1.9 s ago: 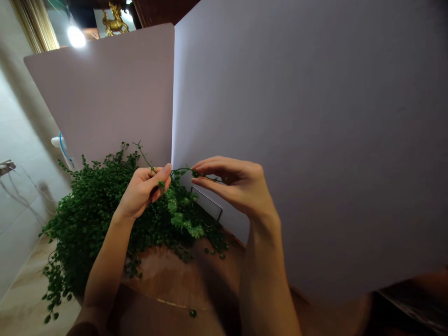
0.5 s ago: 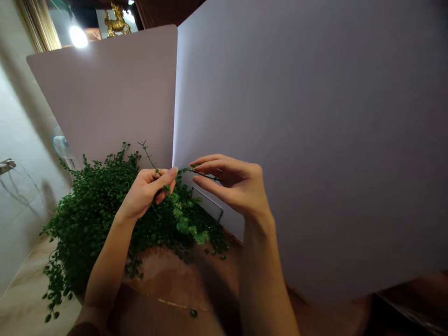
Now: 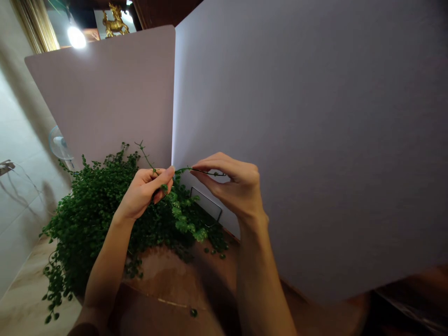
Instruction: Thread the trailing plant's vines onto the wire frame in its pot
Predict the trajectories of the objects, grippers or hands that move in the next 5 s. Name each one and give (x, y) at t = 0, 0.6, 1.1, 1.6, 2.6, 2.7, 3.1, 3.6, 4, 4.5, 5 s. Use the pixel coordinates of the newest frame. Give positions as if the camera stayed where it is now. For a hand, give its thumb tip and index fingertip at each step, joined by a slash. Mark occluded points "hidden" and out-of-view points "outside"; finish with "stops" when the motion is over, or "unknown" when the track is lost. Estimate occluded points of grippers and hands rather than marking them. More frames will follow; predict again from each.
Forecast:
green leafy vine sprig: (175, 197) (176, 196) (171, 195) (172, 195) (165, 190) (166, 189) (168, 185) (171, 188) (174, 190) (176, 192) (181, 192)
left hand: (176, 168)/(164, 195) (177, 169)/(164, 196) (172, 167)/(161, 194) (172, 167)/(161, 195) (166, 159)/(154, 188) (165, 158)/(154, 186) (167, 158)/(158, 183) (168, 160)/(157, 185) (174, 162)/(161, 188) (176, 164)/(164, 191) (190, 176)/(178, 196)
right hand: (197, 172)/(192, 172) (199, 173)/(191, 174) (196, 183)/(202, 178) (194, 179)/(194, 183) (195, 176)/(196, 178) (190, 180)/(194, 187) (197, 177)/(192, 177) (200, 172)/(194, 176) (199, 169)/(196, 171) (202, 165)/(200, 168) (192, 171)/(190, 173)

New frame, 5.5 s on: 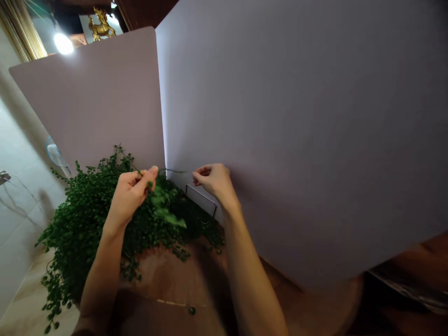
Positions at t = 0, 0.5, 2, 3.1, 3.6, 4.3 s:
green leafy vine sprig: (160, 193) (142, 175) (175, 191) (142, 184) (149, 187) (160, 197)
left hand: (159, 168)/(151, 191) (137, 154)/(131, 181) (172, 171)/(167, 193) (141, 156)/(134, 179) (146, 157)/(138, 185) (159, 169)/(148, 196)
right hand: (193, 175)/(192, 179) (167, 172)/(170, 176) (186, 166)/(186, 165) (172, 176)/(176, 179) (166, 179)/(159, 174) (172, 184)/(166, 179)

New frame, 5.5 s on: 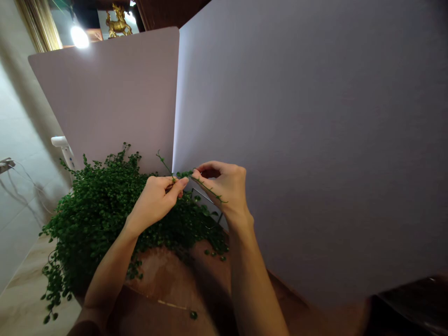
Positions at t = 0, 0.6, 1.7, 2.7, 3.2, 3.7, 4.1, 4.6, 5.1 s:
green leafy vine sprig: (188, 192) (169, 185) (179, 198) (179, 203) (163, 187) (155, 192) (153, 193) (195, 212) (168, 193)
left hand: (189, 180)/(179, 200) (163, 159)/(156, 183) (179, 173)/(165, 198) (181, 174)/(171, 199) (160, 157)/(150, 183) (155, 157)/(145, 186) (159, 155)/(145, 188) (199, 191)/(183, 223) (167, 160)/(157, 185)
right hand: (192, 172)/(193, 175) (188, 179)/(194, 186) (190, 185)/(186, 183) (205, 173)/(208, 174) (185, 185)/(185, 180) (182, 195)/(176, 191) (189, 191)/(187, 186) (205, 170)/(205, 171) (197, 170)/(196, 179)

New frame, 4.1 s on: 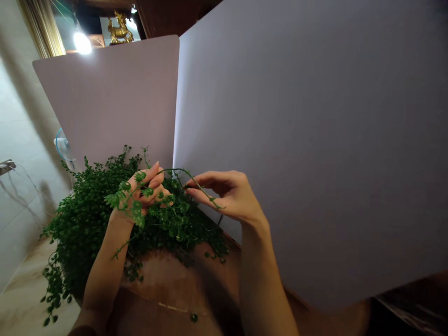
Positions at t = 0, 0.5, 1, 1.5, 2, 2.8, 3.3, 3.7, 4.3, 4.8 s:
green leafy vine sprig: (154, 195) (195, 214) (168, 196) (157, 194) (157, 200) (186, 200) (176, 195) (135, 180) (150, 193) (153, 194)
left hand: (160, 159)/(147, 190) (199, 194)/(183, 224) (168, 163)/(158, 187) (154, 160)/(147, 185) (164, 163)/(152, 190) (189, 186)/(181, 212) (167, 173)/(156, 190) (131, 160)/(128, 174) (143, 157)/(138, 180) (144, 155)/(140, 179)
right hand: (189, 193)/(188, 189) (205, 173)/(205, 174) (197, 173)/(196, 182) (183, 204)/(178, 197) (190, 193)/(185, 190) (196, 178)/(196, 176) (197, 180)/(195, 180) (186, 188)/(188, 184) (174, 200)/(169, 198) (183, 198)/(185, 201)

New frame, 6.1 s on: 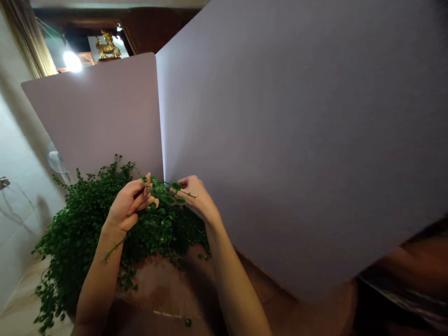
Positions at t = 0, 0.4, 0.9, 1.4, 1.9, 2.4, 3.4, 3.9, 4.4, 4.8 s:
green leafy vine sprig: (155, 198) (96, 201) (130, 193) (127, 195) (130, 195) (130, 195) (120, 197) (135, 201) (135, 198) (136, 198)
left hand: (150, 181)/(147, 193) (94, 170)/(86, 184) (123, 169)/(116, 182) (121, 168)/(114, 183) (121, 169)/(113, 185) (120, 170)/(111, 186) (109, 170)/(100, 187) (126, 172)/(116, 190) (124, 172)/(115, 189) (129, 173)/(120, 191)
right hand: (172, 190)/(175, 197) (169, 203)/(174, 203) (158, 196)/(175, 194) (157, 206)/(154, 203) (171, 183)/(171, 186) (178, 182)/(175, 183) (175, 193)/(181, 198) (154, 209)/(170, 203) (160, 194)/(171, 189) (176, 177)/(183, 170)

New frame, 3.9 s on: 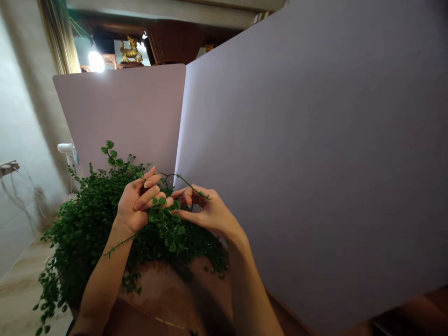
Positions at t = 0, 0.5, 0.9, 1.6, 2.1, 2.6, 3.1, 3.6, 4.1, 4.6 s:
green leafy vine sprig: (158, 202) (161, 199) (162, 198) (162, 198) (164, 199) (170, 203) (174, 197) (175, 196) (128, 188) (152, 197)
left hand: (152, 172)/(143, 188) (150, 172)/(143, 187) (154, 173)/(147, 190) (154, 173)/(148, 191) (156, 175)/(148, 193) (163, 179)/(159, 198) (174, 188)/(171, 202) (172, 185)/(179, 194) (130, 168)/(121, 174) (155, 174)/(147, 185)
right hand: (175, 212)/(192, 209) (186, 198)/(197, 195) (206, 184)/(215, 178) (208, 185)/(212, 176) (211, 187)/(216, 187) (210, 187)/(216, 187) (212, 182)/(212, 184) (189, 185)/(189, 187) (180, 192)/(186, 200) (189, 213)/(189, 207)

